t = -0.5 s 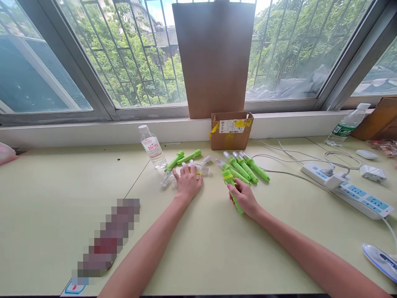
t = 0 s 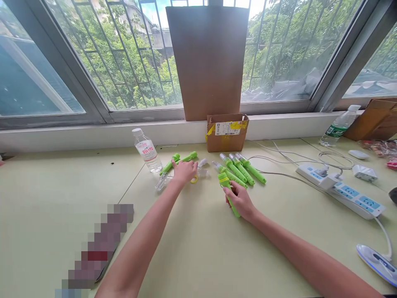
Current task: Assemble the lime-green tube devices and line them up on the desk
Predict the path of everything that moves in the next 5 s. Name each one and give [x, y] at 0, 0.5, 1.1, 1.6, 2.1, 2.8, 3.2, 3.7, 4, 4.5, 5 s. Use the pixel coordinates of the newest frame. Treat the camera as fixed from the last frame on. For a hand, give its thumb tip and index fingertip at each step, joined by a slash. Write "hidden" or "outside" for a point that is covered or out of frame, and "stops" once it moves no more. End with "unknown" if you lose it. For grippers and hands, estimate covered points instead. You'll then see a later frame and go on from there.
white nozzle insert: hidden [195, 155] [215, 172] [208, 176] [212, 173] [211, 174] [210, 174] [210, 175] [207, 179] [208, 183] [208, 186]
clear plastic cap: [202, 174] [202, 174] hidden hidden hidden hidden [199, 175] [193, 172] [184, 171] [200, 182] [201, 185]
left hand: [197, 163]/[195, 169] [202, 160]/[201, 157] [221, 187]/[219, 172] [211, 178]/[206, 172] [205, 179]/[206, 170] [197, 189]/[207, 184] [195, 186]/[201, 184] [188, 171]/[190, 167] [175, 166]/[180, 168] [208, 178]/[203, 176] [208, 181]/[206, 181]
right hand: [224, 188]/[225, 191] [223, 189]/[223, 191] [222, 191]/[220, 191] [220, 196]/[218, 193] [224, 192]/[222, 192] [223, 192]/[222, 192] [223, 193]/[221, 192] [223, 193]/[221, 192] [221, 195]/[218, 188] [224, 198]/[223, 191] [225, 195]/[223, 192]

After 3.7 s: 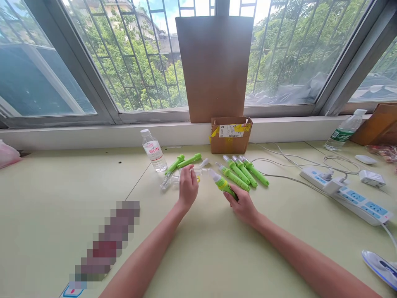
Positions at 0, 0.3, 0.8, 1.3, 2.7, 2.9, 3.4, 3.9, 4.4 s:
lime-green tube with yellow collar: [228, 190] [227, 192] [226, 193] [226, 192] [228, 192] [228, 193] [223, 194] stops
white nozzle insert: [213, 175] [211, 179] [211, 184] [211, 186] hidden hidden hidden hidden hidden
clear plastic cap: [197, 172] [189, 171] [204, 182] [205, 185] [214, 191] [215, 192] [213, 194] hidden hidden
left hand: [193, 171]/[195, 167] [180, 166]/[185, 168] [211, 178]/[207, 177] [212, 181]/[210, 182] [219, 195]/[219, 185] [218, 196]/[218, 189] [207, 192]/[209, 193] [211, 196]/[210, 197] [214, 195]/[211, 193]
right hand: [226, 193]/[224, 192] [224, 196]/[221, 189] [227, 199]/[226, 192] [228, 196]/[226, 193] [230, 194]/[232, 193] [231, 195]/[234, 197] [227, 196]/[225, 192] [229, 196]/[224, 193] [231, 193]/[222, 191]

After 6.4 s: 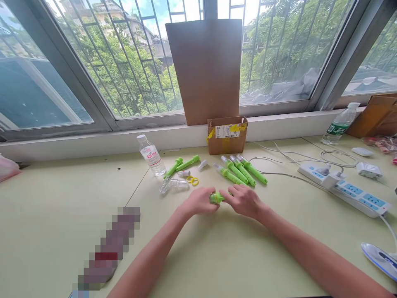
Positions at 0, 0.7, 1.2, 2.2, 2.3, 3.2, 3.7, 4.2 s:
lime-green tube with yellow collar: [220, 197] [219, 197] [221, 199] [227, 200] [227, 200] [221, 191] [223, 187] [228, 180]
white nozzle insert: hidden hidden hidden hidden hidden hidden [210, 179] [216, 168]
clear plastic cap: hidden hidden hidden hidden hidden [206, 189] [208, 177] [215, 168]
left hand: [215, 206]/[211, 203] [211, 204]/[210, 202] [214, 209]/[210, 207] [218, 212]/[217, 210] [217, 209]/[217, 207] [213, 189]/[209, 174] [218, 194]/[216, 191] [219, 194]/[218, 186]
right hand: [225, 198]/[221, 193] [227, 197]/[220, 194] [223, 201]/[226, 197] [235, 190]/[235, 196] [238, 192]/[236, 197] [229, 195]/[222, 189] [226, 195]/[223, 194] [224, 195]/[223, 184]

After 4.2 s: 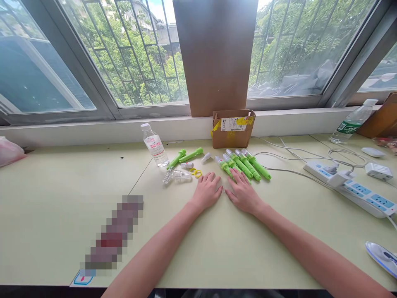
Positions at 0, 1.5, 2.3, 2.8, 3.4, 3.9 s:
left hand: [221, 187]/[221, 179] [219, 186]/[216, 190] [219, 186]/[216, 190] [212, 175]/[210, 176] [210, 177]/[208, 178] [213, 180]/[213, 180]
right hand: [227, 189]/[225, 178] [227, 193]/[231, 199] stops

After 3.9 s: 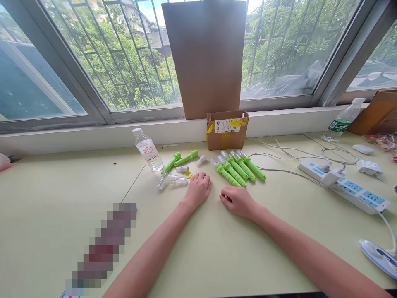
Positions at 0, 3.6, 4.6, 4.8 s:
lime-green tube: [187, 158] [197, 162] [207, 183] [207, 183]
left hand: [209, 183]/[209, 183] [196, 168]/[193, 167] [201, 186]/[204, 181] [201, 186]/[204, 182]
right hand: [223, 196]/[227, 201] [195, 269]/[196, 272] [228, 205]/[219, 208] [227, 205]/[218, 208]

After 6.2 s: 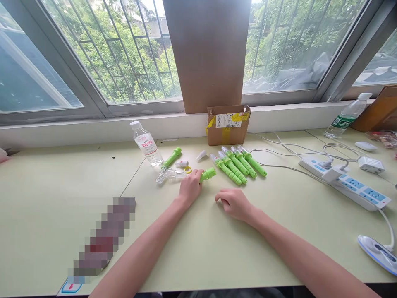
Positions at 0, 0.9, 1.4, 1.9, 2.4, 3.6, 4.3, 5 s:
lime-green tube: [205, 175] [205, 177] [209, 185] [206, 178] [206, 179] [212, 189] [215, 187] [213, 184]
yellow ring: [202, 173] [212, 185] [212, 190] [212, 195] [215, 191] [222, 186] [224, 180] [223, 177]
left hand: [198, 181]/[204, 174] [209, 181]/[203, 187] [210, 189]/[208, 184] [212, 183]/[211, 188] [210, 184]/[205, 191] [206, 192]/[206, 192] [219, 192]/[210, 196] [216, 188]/[214, 184]
right hand: [226, 200]/[217, 203] [221, 193]/[217, 188] [223, 193]/[221, 195] [219, 194]/[217, 190] [220, 192]/[216, 193] [225, 184]/[220, 181] [221, 186]/[220, 178] [222, 186]/[220, 175]

